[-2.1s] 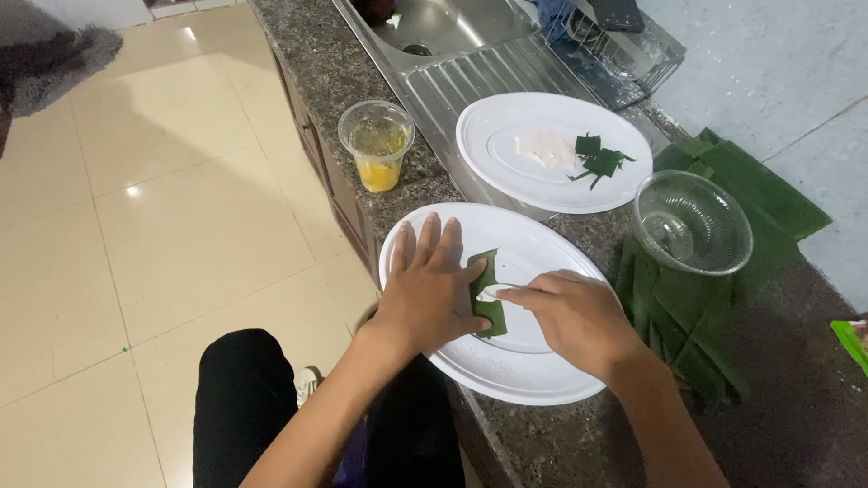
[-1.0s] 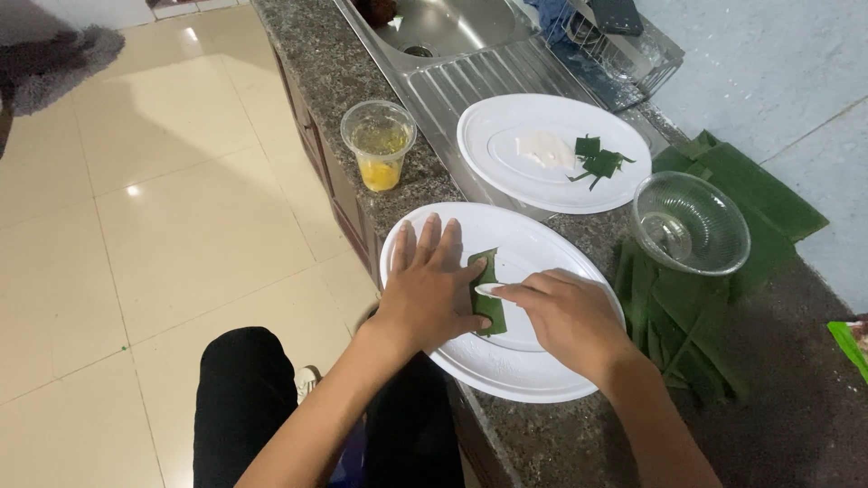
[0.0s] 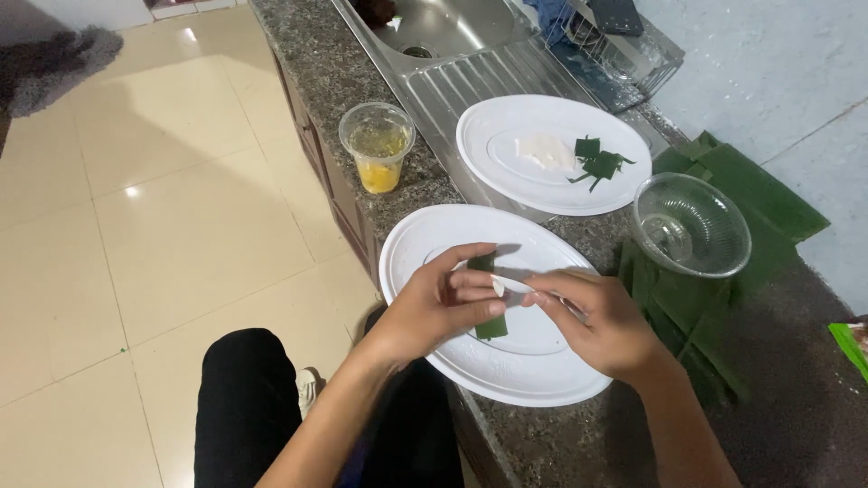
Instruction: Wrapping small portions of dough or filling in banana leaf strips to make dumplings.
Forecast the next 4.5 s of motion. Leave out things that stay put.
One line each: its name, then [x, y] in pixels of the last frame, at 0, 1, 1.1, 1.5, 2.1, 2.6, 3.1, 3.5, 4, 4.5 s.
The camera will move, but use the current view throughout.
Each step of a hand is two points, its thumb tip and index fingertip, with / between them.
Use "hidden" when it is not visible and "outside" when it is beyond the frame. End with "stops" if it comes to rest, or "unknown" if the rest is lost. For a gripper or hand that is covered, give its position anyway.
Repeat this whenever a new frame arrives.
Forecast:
white plastic spoon: [529, 290] [551, 277] [586, 270] [553, 284] [524, 288] [523, 286] [523, 286] [525, 275] [521, 294] [513, 289]
left hand: [500, 313]/[490, 251] [482, 284]/[485, 277] [481, 283]/[484, 274] [484, 286]/[492, 283] [483, 330]/[474, 274] [482, 332]/[475, 275] [482, 330]/[475, 273] [488, 324]/[475, 266] [488, 321]/[479, 272] [485, 321]/[480, 273]
right hand: [540, 296]/[518, 289] [551, 285]/[541, 266] [545, 292]/[540, 270] [518, 294]/[511, 286] [507, 297]/[510, 299] [506, 291]/[519, 309] [511, 299]/[522, 308] [529, 295]/[520, 264] [548, 322]/[517, 307] [547, 314]/[519, 299]

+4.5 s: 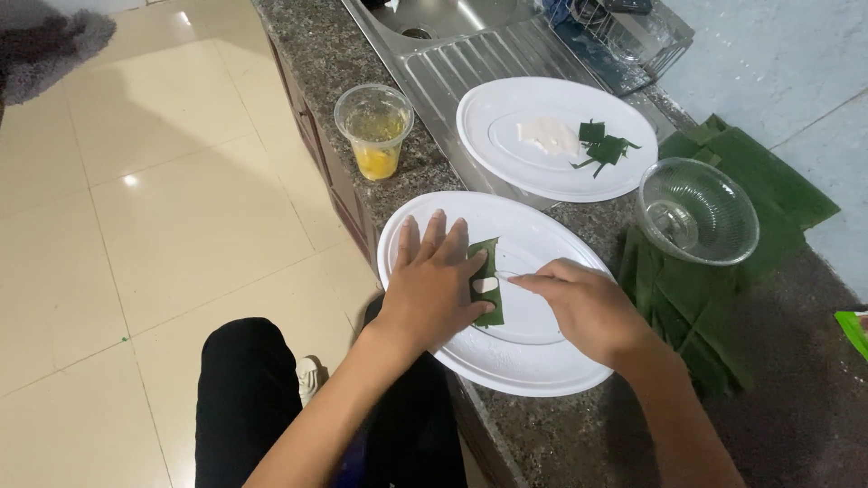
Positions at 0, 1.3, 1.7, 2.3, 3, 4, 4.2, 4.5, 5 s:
white plastic spoon: [513, 275] [511, 283] [511, 284] [542, 266] [416, 177] [448, 205] [447, 205] [447, 201] [505, 192]
clear plastic cup of yellow filling: [374, 131] [374, 131] [374, 131] [374, 131] [401, 169] [428, 218] [431, 218] [436, 217] [422, 156]
left hand: [485, 308]/[479, 259] [484, 305]/[478, 258] [482, 306]/[478, 258] [467, 230]/[449, 207] [430, 182]/[385, 125] [457, 217]/[414, 173] [457, 218]/[415, 173] [461, 216]/[422, 174] [445, 198]/[409, 143]
right hand: [547, 301]/[518, 286] [542, 306]/[516, 295] [538, 309]/[510, 297] [540, 277]/[542, 259] [411, 182]/[404, 170] [452, 211]/[449, 198] [453, 211]/[450, 197] [454, 206]/[450, 194] [553, 194]/[541, 182]

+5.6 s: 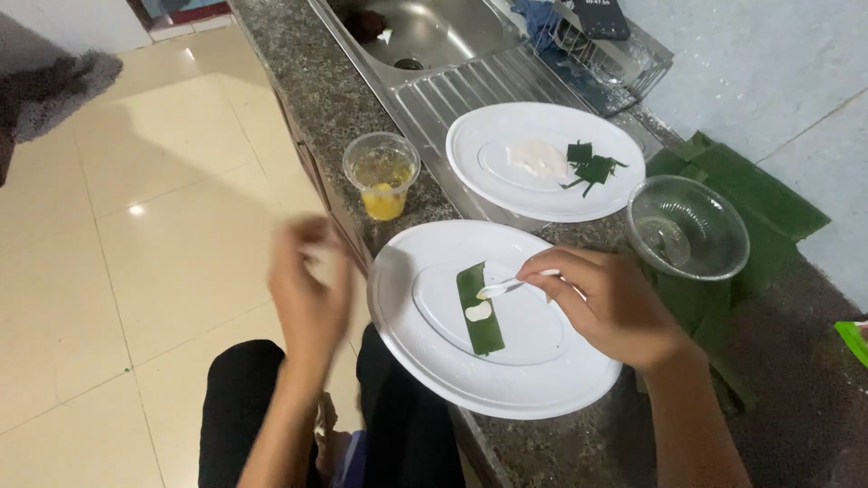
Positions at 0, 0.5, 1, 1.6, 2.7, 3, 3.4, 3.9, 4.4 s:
rectangular banana leaf piece: [479, 309] [479, 309] [479, 309] [479, 309] [480, 297] [493, 296] [499, 281] [494, 284] [502, 299]
small white dough piece: [477, 310] [477, 310] [477, 310] [477, 310] [477, 299] [492, 295] [499, 279] [494, 275] [499, 290]
white plastic spoon: [521, 281] [516, 294] [511, 293] [511, 295] [555, 314] [525, 335] stops
left hand: [338, 248]/[326, 218] [455, 337]/[479, 307] [465, 343]/[476, 308] [457, 331]/[458, 315] [467, 279]/[470, 271] [478, 265]/[481, 262] [480, 251]/[486, 251] [486, 304]/[489, 275] [485, 286]/[486, 266]
right hand: [539, 273]/[519, 276] [526, 294]/[510, 282] [520, 293]/[506, 280] [522, 295]/[506, 281] [546, 279]/[544, 251] [523, 270]/[504, 265] [521, 265]/[514, 257] [514, 255]/[512, 243] [510, 270]/[497, 256]

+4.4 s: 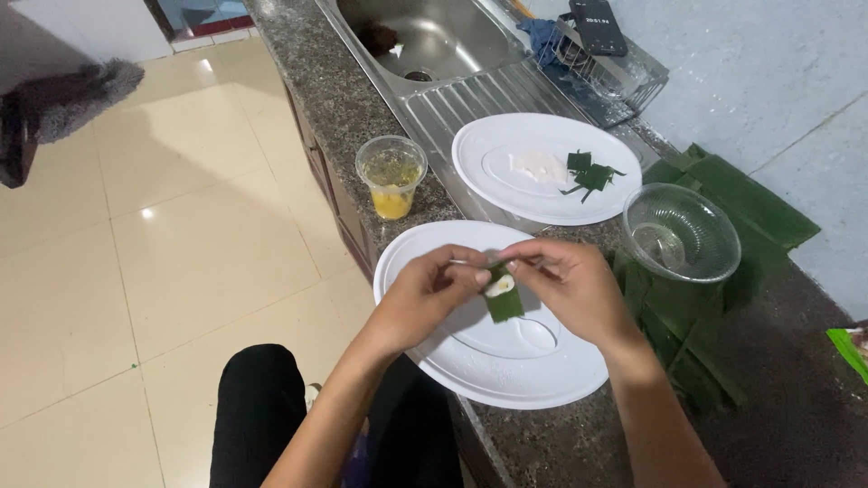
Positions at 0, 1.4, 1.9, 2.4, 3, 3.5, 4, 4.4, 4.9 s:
rectangular banana leaf piece: [502, 289] [501, 282] [492, 276] [487, 272] [488, 279] [492, 287] [492, 296] [483, 290] [488, 297]
left hand: [486, 282]/[486, 264] [485, 300]/[494, 279] [479, 276]/[490, 255] [483, 273]/[486, 256] [486, 279]/[487, 267] [494, 291]/[493, 284] [492, 297]/[493, 295] [483, 289]/[482, 288] [487, 293]/[483, 281]
right hand: [510, 268]/[497, 255] [519, 253]/[519, 226] [507, 262]/[491, 255] [504, 273]/[485, 258] [511, 262]/[505, 262] [499, 263]/[491, 262] [491, 262]/[485, 263] [499, 270]/[495, 269] [497, 282]/[491, 274]

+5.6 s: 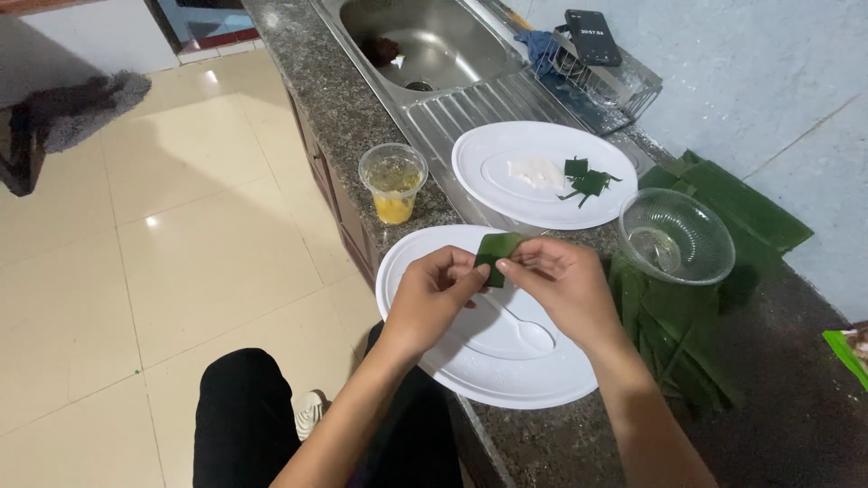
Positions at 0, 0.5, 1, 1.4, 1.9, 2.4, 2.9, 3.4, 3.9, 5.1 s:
rectangular banana leaf piece: [495, 258] [492, 276] [495, 273] [496, 261] [495, 265] [493, 271] [489, 274] [482, 276] [486, 283] [499, 268]
left hand: [486, 275]/[485, 272] [472, 269]/[483, 255] [465, 269]/[484, 257] [482, 273]/[482, 267] [486, 288]/[484, 269] [489, 290]/[485, 272] [485, 283]/[481, 268] [482, 283]/[479, 268] [481, 277]/[482, 270] [487, 261]/[486, 258]
right hand: [499, 271]/[503, 259] [507, 273]/[491, 259] [508, 277]/[493, 264] [502, 278]/[500, 250] [503, 278]/[502, 253] [501, 270]/[497, 259] [496, 274]/[493, 262] [492, 286]/[487, 267] [492, 280]/[490, 261] [482, 288]/[492, 255]

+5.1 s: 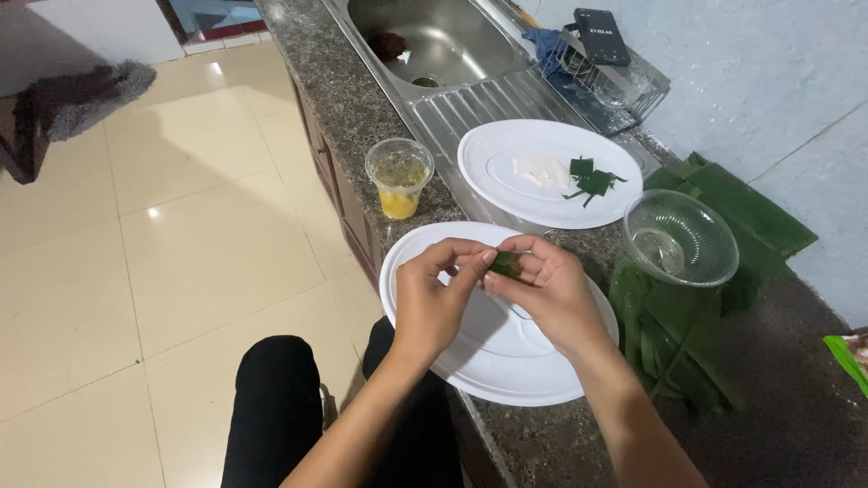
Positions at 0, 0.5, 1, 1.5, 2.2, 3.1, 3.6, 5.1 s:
rectangular banana leaf piece: [503, 264] [497, 260] [494, 267] [495, 270] [516, 282] [498, 290] [476, 262] [481, 258]
long thin banana leaf strip: hidden hidden hidden hidden [550, 284] [504, 262] [477, 271] [500, 242]
left hand: [491, 258]/[490, 254] [487, 260]/[486, 254] [484, 263]/[485, 260] [478, 276]/[489, 266] [509, 284]/[509, 273] [493, 292]/[495, 288] [473, 264]/[475, 261] [474, 273]/[466, 254]
right hand: [485, 285]/[496, 252] [488, 278]/[491, 246] [666, 295]/[668, 291] [710, 330]/[728, 325] [558, 238]/[574, 231] [506, 229]/[514, 232] [485, 261]/[489, 254] [495, 258]/[515, 221]

